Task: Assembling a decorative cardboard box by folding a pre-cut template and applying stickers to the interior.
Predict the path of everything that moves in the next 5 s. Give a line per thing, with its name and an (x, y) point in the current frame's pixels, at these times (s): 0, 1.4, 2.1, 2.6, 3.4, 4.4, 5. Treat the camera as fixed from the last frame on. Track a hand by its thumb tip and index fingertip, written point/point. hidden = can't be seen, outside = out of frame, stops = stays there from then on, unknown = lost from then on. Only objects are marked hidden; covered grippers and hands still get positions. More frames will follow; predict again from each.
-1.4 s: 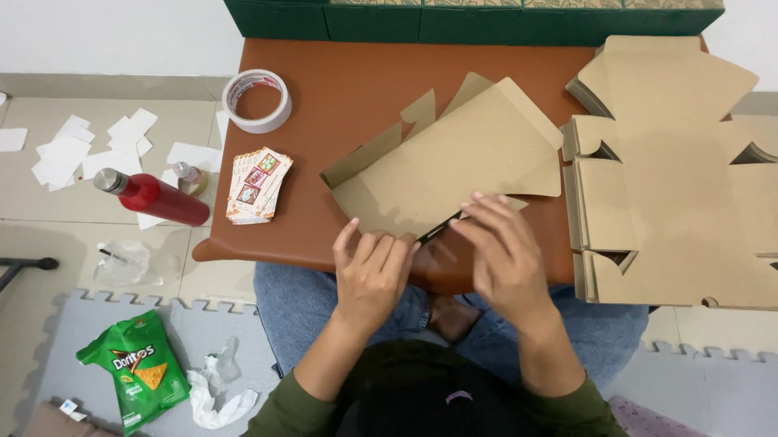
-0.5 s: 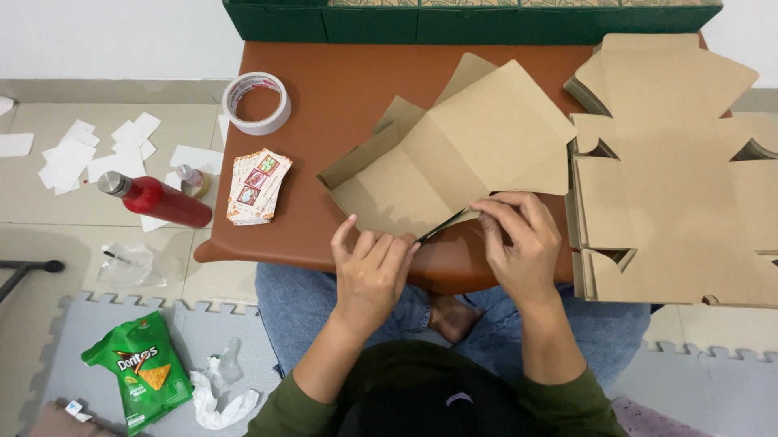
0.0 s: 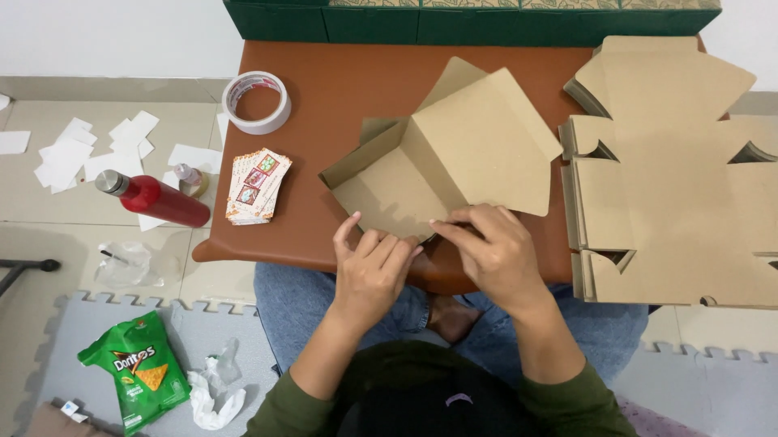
green and kraft cardboard box: (428, 168) (447, 164) (452, 166) (455, 169) (454, 163) stops
printed sticker card: (259, 185) (259, 185) (259, 185) (259, 185) (267, 176) (259, 167) (450, 221)
left hand: (419, 241)/(414, 241) (433, 236)/(438, 228) (455, 233)/(459, 237) (455, 264)/(445, 236) (283, 183)/(257, 167) (247, 174)/(248, 170) (427, 220)/(434, 218)
right hand: (453, 220)/(435, 226) (479, 238)/(464, 228) (473, 239)/(463, 230) (498, 242)/(496, 214) (479, 239)/(469, 216) (476, 241)/(469, 216) (490, 227)/(476, 229)

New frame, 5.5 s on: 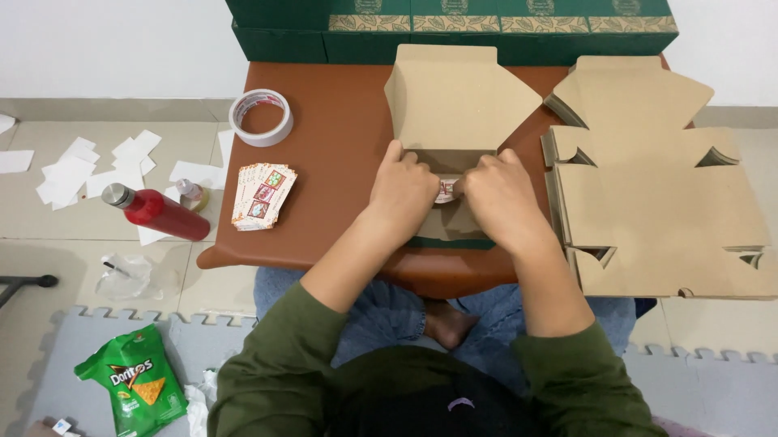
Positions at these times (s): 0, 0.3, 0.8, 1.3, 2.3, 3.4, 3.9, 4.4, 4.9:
green and kraft cardboard box: (452, 164) (452, 164) (452, 164) (448, 199) (447, 210) (436, 210) stops
printed sticker card: (446, 191) (445, 194) (439, 207) (439, 207) (439, 207) hidden hidden hidden hidden
left hand: (418, 178)/(422, 186) (414, 198)/(416, 202) (416, 240)/(399, 172) (415, 289)/(407, 236) (382, 171)/(379, 127) (370, 222)/(386, 178) (371, 229)/(389, 183) (372, 235)/(388, 186) (380, 247)/(377, 214)
right hand: (463, 177)/(463, 190) (467, 187)/(466, 197) (502, 218)/(493, 179) (492, 288)/(499, 251) (533, 183)/(539, 164) (488, 252)/(484, 209) (488, 256)/(482, 210) (486, 260)/(480, 209) (486, 276)/(500, 243)

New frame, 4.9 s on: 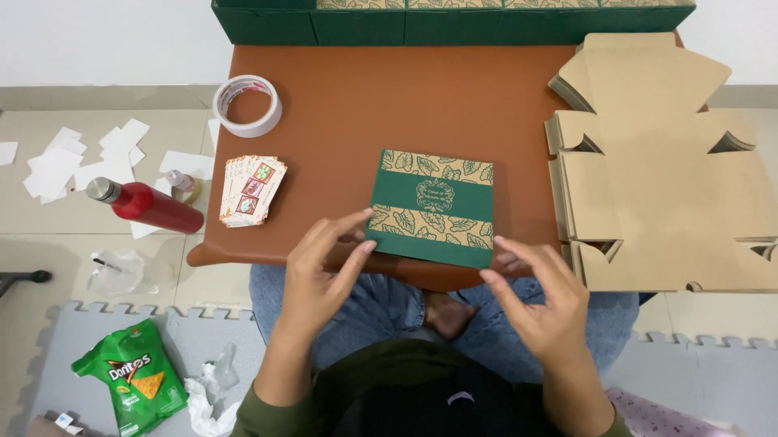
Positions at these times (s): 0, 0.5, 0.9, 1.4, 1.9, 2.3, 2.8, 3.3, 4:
green and kraft cardboard box: (432, 206) (437, 207) (434, 208) (430, 212) (434, 215) (417, 148) outside outside outside
left hand: (372, 248)/(368, 214) (380, 246)/(384, 243) (382, 251)/(380, 247) (382, 260)/(377, 253) (398, 263)/(387, 246) (384, 194)/(357, 144) (353, 33)/outside (372, 52)/(331, 8) (369, 54)/outside
right hand: (485, 276)/(499, 241) (488, 258)/(487, 251) (492, 255)/(486, 251) (481, 274)/(482, 260) (475, 280)/(489, 262) (458, 197)/(466, 181) (426, 38)/(429, 13) (405, 17)/outside (400, 6)/outside

